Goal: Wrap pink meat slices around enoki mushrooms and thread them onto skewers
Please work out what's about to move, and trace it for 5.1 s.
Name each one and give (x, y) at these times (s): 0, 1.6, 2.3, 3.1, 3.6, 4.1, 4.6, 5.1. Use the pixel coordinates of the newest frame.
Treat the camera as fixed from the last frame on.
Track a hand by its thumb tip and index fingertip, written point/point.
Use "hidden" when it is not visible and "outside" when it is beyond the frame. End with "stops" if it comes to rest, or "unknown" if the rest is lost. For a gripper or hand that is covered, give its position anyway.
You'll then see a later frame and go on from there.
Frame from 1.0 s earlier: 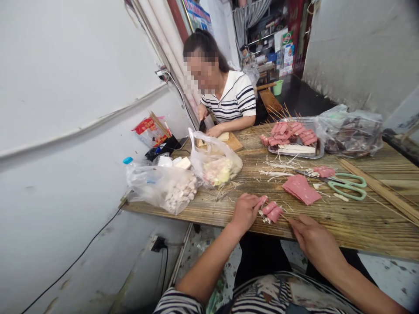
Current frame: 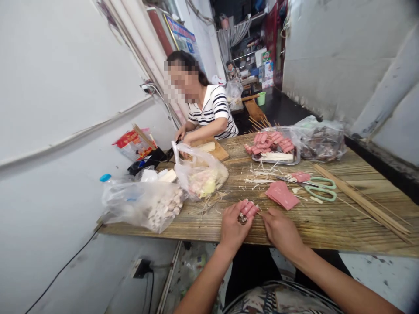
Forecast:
skewered meat and enoki rolls: (248, 210) (247, 198) stops
left hand: (251, 215)/(248, 202) (250, 204)/(247, 193) stops
right hand: (265, 217)/(261, 221) (320, 235)/(302, 218) (306, 243)/(286, 229) (303, 242)/(287, 228) (304, 241)/(285, 228) (302, 241)/(286, 228) (303, 241)/(287, 228) (302, 239)/(284, 226)

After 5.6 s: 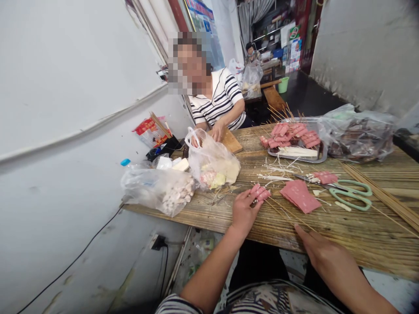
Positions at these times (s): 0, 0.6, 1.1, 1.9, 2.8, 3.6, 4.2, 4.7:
skewered meat and enoki rolls: (260, 194) (260, 193) (260, 193) (261, 194) (261, 193) (260, 193) (259, 189) (252, 157)
left hand: (261, 201)/(262, 191) (261, 200)/(260, 191) (262, 200)/(263, 190) (261, 200)/(261, 191) (262, 200)/(262, 191) (258, 202)/(252, 190) (239, 202)/(236, 192) (240, 203)/(239, 193)
right hand: (313, 242)/(295, 226) (312, 238)/(292, 222) (308, 233)/(290, 221) (301, 225)/(285, 218) (287, 212)/(278, 210) (304, 221)/(306, 221) (304, 214)/(302, 225) (283, 159)/(286, 165)

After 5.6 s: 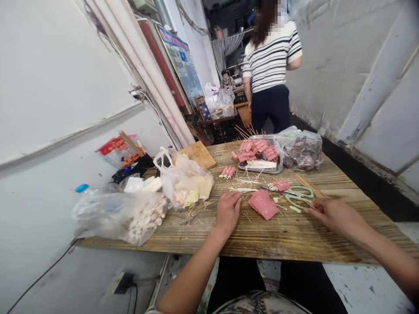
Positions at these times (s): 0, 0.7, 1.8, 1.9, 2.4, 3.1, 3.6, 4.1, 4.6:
pink meat slice: hidden (261, 199) (233, 217) stops
small bunch of enoki mushrooms: (244, 189) (244, 189) (244, 189) (244, 189) (241, 183) (244, 179) (236, 180) (248, 174) (246, 168)
left hand: (241, 199)/(245, 195) (271, 218)/(268, 213) (220, 227)/(224, 223) (214, 224)/(218, 218) (204, 221)/(208, 215) (206, 221)/(211, 216) (225, 195)/(227, 192) (247, 179)/(248, 178) (243, 171)/(246, 171)
right hand: (308, 207)/(318, 215) (276, 215)/(268, 215) unknown

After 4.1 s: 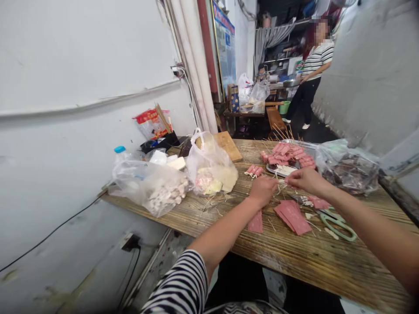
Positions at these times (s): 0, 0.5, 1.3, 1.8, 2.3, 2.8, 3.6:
small bunch of enoki mushrooms: (281, 180) (283, 173) (286, 171) (289, 169) (285, 176) (280, 188) (278, 189)
left hand: (278, 185)/(279, 183) (280, 176)/(282, 176) (286, 173)/(287, 169) (286, 173)/(289, 168) (288, 180)/(286, 184) (285, 189)/(281, 193) (283, 190)/(277, 199)
right hand: (286, 181)/(287, 186) (285, 178)/(289, 183) (287, 171)/(286, 175) (285, 168)/(286, 173) (290, 173)/(288, 170) (288, 187)/(287, 192) (283, 190)/(285, 196)

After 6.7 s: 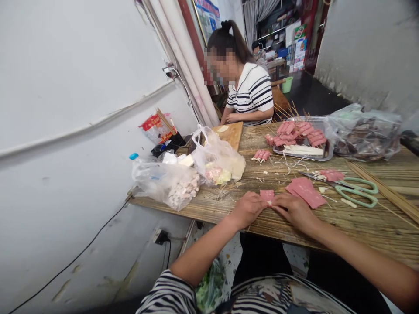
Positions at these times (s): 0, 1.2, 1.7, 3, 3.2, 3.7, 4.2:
right hand: (272, 205)/(271, 209) (272, 206)/(267, 202) (269, 202)/(271, 207) (274, 198)/(272, 202) (272, 204)/(270, 204) stops

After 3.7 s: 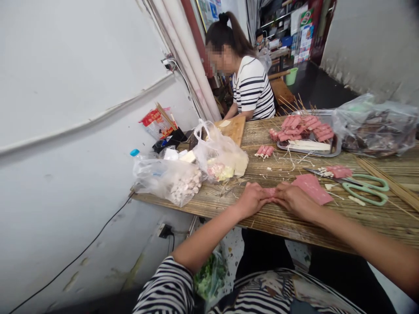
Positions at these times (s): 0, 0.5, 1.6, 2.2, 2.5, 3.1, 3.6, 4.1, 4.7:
pink meat slice: (270, 194) (270, 193) (270, 193) (269, 192) (269, 192) (268, 190) (270, 187) stops
skewered meat and enoki rolls: (338, 172) (338, 172) (338, 172) (338, 172) (338, 172) (338, 172) (338, 172) (338, 172) (336, 162)
left hand: (273, 200)/(273, 199) (273, 200)/(273, 198) (275, 195)/(272, 199) (273, 192)/(271, 196) (274, 191)/(271, 196) (272, 189)/(269, 196) (273, 189)/(272, 191) (274, 190)/(279, 186) (275, 188)/(278, 187)
right hand: (270, 197)/(273, 202) (269, 198)/(272, 200) (273, 195)/(274, 198) (272, 190)/(274, 196) (271, 191)/(274, 198) (273, 188)/(275, 195) (271, 187)/(273, 188) (399, 192)/(385, 192) (383, 198)/(376, 189)

